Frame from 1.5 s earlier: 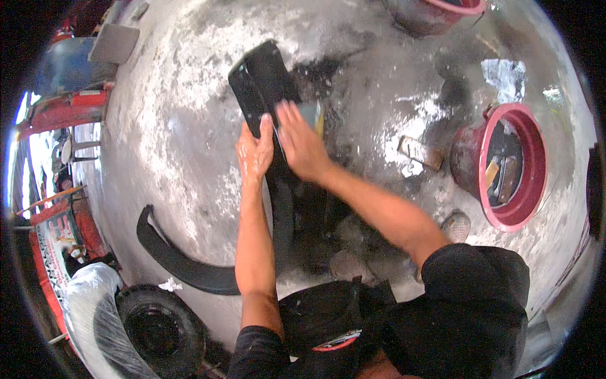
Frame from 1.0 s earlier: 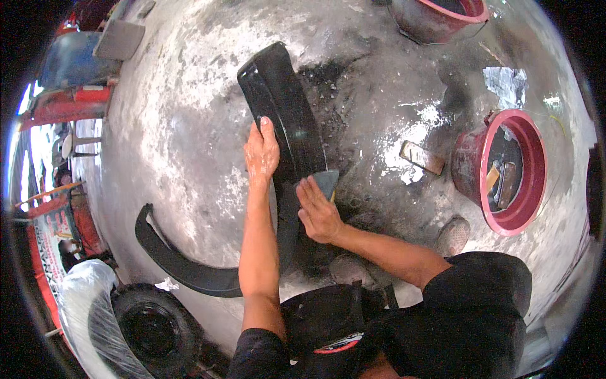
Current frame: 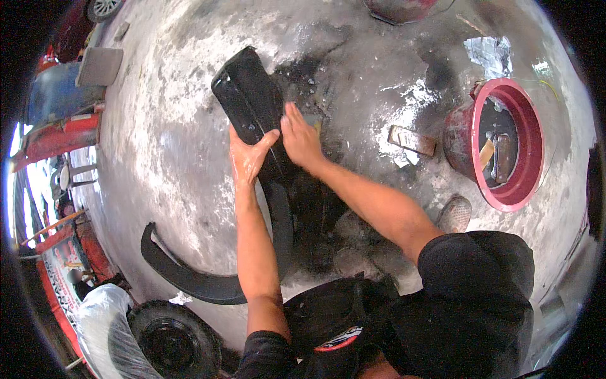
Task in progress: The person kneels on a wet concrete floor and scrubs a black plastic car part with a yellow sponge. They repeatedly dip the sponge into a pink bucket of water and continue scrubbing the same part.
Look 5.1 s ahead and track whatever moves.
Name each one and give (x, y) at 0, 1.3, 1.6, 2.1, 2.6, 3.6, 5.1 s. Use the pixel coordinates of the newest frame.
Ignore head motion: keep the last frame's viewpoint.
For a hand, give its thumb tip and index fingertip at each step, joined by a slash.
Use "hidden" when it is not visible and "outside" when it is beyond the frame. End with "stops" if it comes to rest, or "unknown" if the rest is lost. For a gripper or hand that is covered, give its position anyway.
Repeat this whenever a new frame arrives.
black plastic fender flare: (275, 161) (274, 157) (274, 160) (271, 165) (268, 158) (270, 166) (286, 179)
yellow sponge with grey sandpaper: (313, 126) (313, 170) (304, 180) (307, 126) (303, 154) (266, 94) (329, 156)
left hand: (272, 133)/(249, 119) (262, 136)/(246, 125) (262, 134)/(246, 123) (263, 132)/(248, 121) (244, 126)/(240, 123) (234, 132)/(237, 127) (276, 151)/(266, 139)
right hand: (285, 131)/(290, 114) (286, 180)/(283, 155) (281, 191)/(276, 165) (277, 152)/(278, 127) (274, 174)/(272, 150) (237, 123)/(236, 102) (297, 154)/(302, 134)

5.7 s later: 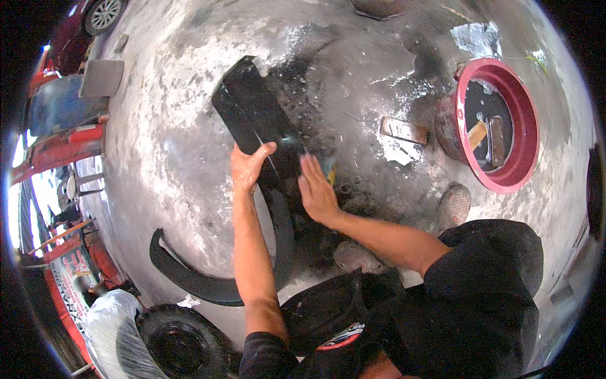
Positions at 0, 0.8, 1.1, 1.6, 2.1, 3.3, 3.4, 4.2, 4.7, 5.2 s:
black plastic fender flare: (282, 169) (279, 165) (283, 165) (281, 167) (280, 166) (264, 169) (262, 166) (274, 159) stops
yellow sponge with grey sandpaper: (326, 171) (319, 154) (327, 169) (319, 145) (311, 122) (283, 123) (288, 141) (311, 178) (317, 187) (320, 176)
left hand: (270, 146)/(258, 137) (272, 148)/(260, 136) (267, 146)/(258, 135) (268, 144)/(259, 135) (269, 145)/(259, 136) (239, 138)/(244, 141) (240, 137)/(244, 139) (243, 127)/(235, 123) (255, 129)/(240, 125) (256, 128)/(241, 124)
right hand: (299, 172)/(301, 153) (288, 149)/(289, 130) (298, 159)/(302, 142) (301, 158)/(304, 141) (287, 135)/(289, 117) (259, 143)/(254, 121) (264, 155)/(259, 133) (285, 194)/(282, 171) (288, 173)/(292, 154) (293, 175)/(297, 157)

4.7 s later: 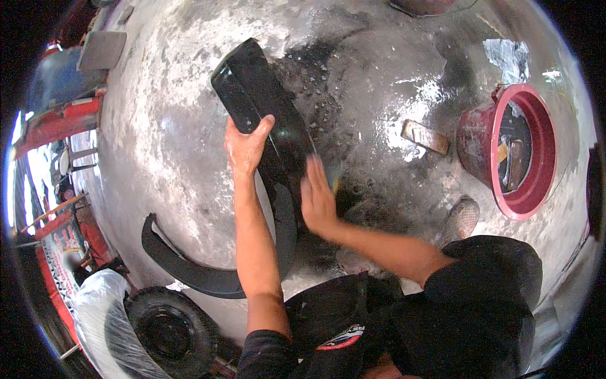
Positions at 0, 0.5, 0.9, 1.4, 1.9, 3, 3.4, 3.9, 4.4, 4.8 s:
black plastic fender flare: (286, 153) (288, 154) (285, 155) (281, 164) (283, 161) (275, 145) (271, 153) (282, 150) (298, 184) (293, 172)
yellow sponge with grey sandpaper: (329, 188) (334, 175) (336, 184) hidden hidden (308, 146) (302, 146) (319, 176) (502, 95) (490, 102)
left hand: (267, 118)/(250, 111) (269, 117)/(251, 110) (263, 117)/(247, 111) (259, 119)/(246, 113) (257, 119)/(244, 115) (234, 117)/(237, 115) (236, 122)/(234, 118) (232, 124)/(233, 119) (282, 120)/(255, 109) (504, 154)/(499, 150)
right hand: (300, 170)/(305, 148) (306, 172)/(311, 151) (309, 173)/(316, 154) (304, 147)/(305, 132) (305, 162)/(308, 143) (276, 153)/(273, 128) (275, 163)/(272, 136) (300, 192)/(295, 170) (502, 84)/(500, 88) (489, 107)/(487, 98)

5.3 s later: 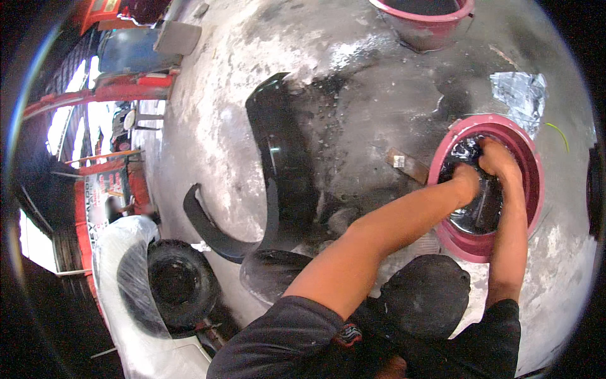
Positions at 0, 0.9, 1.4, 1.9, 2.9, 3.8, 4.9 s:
black plastic fender flare: (289, 171) (289, 171) (289, 171) (289, 171) (289, 171) (291, 163) (311, 177)
left hand: (467, 191)/(466, 188) (276, 104)/(269, 85) (308, 148)/(306, 126) (316, 217)/(313, 192) (262, 181)/(255, 173) (294, 186)/(281, 171) (311, 185)/(299, 167)
right hand: (486, 160)/(482, 147) (490, 166)/(490, 154) (485, 168)/(482, 154) (475, 169)/(467, 156) (463, 184)/(459, 173) (466, 189)/(462, 179) (389, 186)/(385, 171)

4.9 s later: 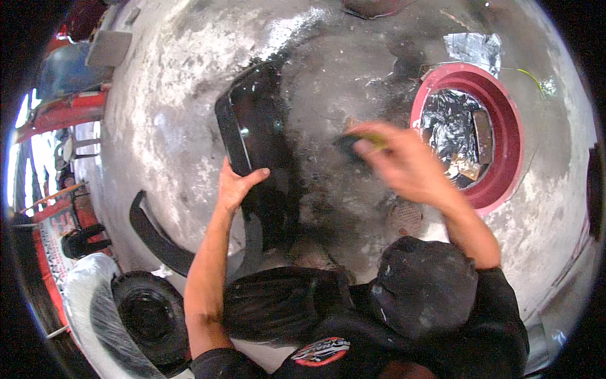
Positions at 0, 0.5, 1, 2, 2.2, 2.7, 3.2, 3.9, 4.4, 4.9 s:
black plastic fender flare: (265, 161) (262, 164) (268, 165) (264, 170) (264, 167) (260, 173) (259, 171) (256, 173) (251, 176) (251, 175)
yellow sponge with grey sandpaper: (360, 144) (381, 127) (376, 127) (320, 146) (323, 154) (300, 190) (303, 199) (299, 201) (286, 144) (290, 176)
left hand: (265, 171)/(247, 154) (261, 170)/(254, 159) (262, 172)/(254, 160) (245, 126)/(206, 116) (238, 163)/(249, 148) (256, 156)/(246, 135) (252, 154)/(247, 141) (246, 152)/(242, 140) (246, 152)/(240, 140) (242, 153)/(238, 143)
right hand: (369, 149)/(360, 132) (364, 148)/(353, 130) (368, 143)/(359, 129) (304, 143)/(307, 125) (295, 155)/(297, 136) (276, 203)/(282, 179) (280, 201)/(286, 178) (272, 201)/(276, 179) (260, 161)/(266, 140) (261, 175)/(267, 154)

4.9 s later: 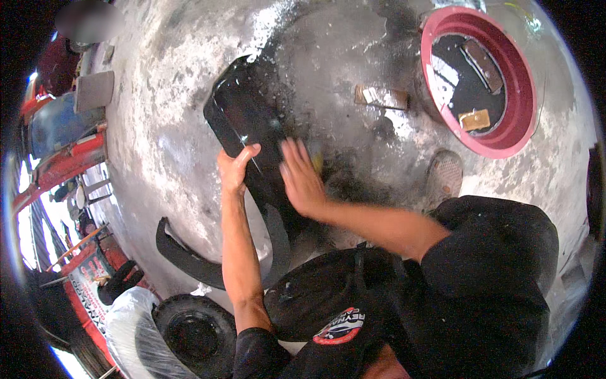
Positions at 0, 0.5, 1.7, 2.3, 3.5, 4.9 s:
yellow sponge with grey sandpaper: (312, 159) (309, 152) (320, 168) (302, 130) (284, 113) (250, 80)
left hand: (256, 147)/(249, 139) (259, 145)/(253, 137) (257, 148)/(249, 139) (259, 147)/(253, 138) (268, 152)/(258, 141) (265, 155)/(252, 143)
right hand: (281, 165)/(283, 142) (287, 163)/(293, 140) (288, 173)/(288, 149) (278, 156)/(278, 131) (254, 110)/(259, 92) (227, 116)/(224, 96)

